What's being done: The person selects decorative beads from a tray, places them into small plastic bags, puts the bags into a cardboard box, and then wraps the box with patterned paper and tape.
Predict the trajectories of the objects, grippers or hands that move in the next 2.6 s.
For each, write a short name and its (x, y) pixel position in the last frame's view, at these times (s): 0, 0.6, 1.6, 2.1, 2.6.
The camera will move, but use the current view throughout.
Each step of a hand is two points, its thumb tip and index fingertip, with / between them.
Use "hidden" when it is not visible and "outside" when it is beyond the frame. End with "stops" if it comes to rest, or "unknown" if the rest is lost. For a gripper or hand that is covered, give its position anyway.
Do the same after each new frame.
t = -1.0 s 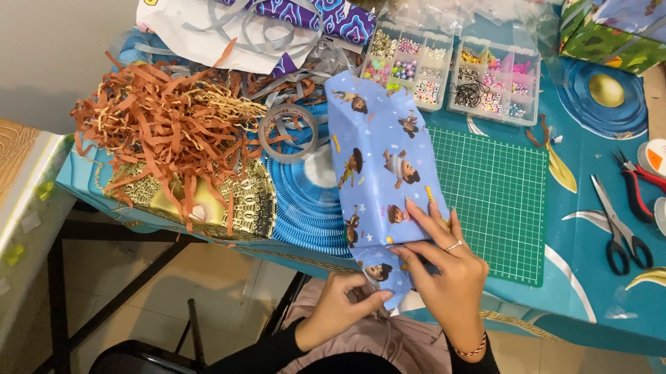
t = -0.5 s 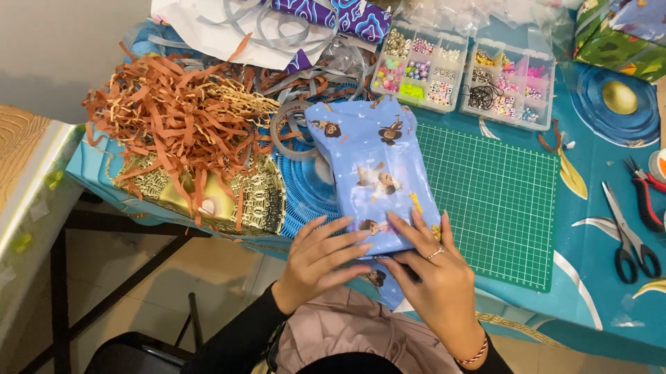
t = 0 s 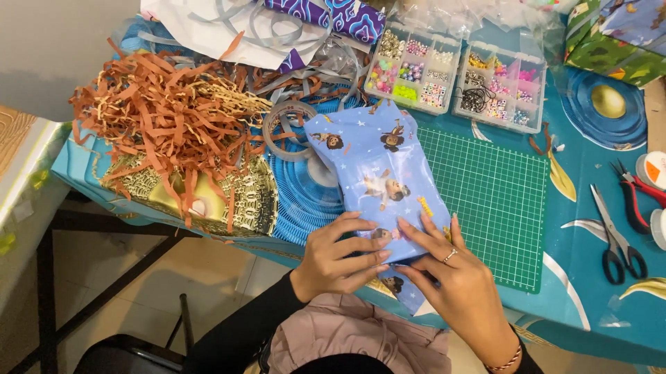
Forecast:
left hand: (389, 264)/(386, 257) (400, 265)/(379, 258) (403, 259)/(405, 257) (407, 255)/(410, 259) (410, 257)/(410, 252)
right hand: (401, 271)/(411, 274) (423, 275)/(424, 269) (449, 243)/(457, 239) (438, 246)/(448, 225) (443, 254)/(452, 244)

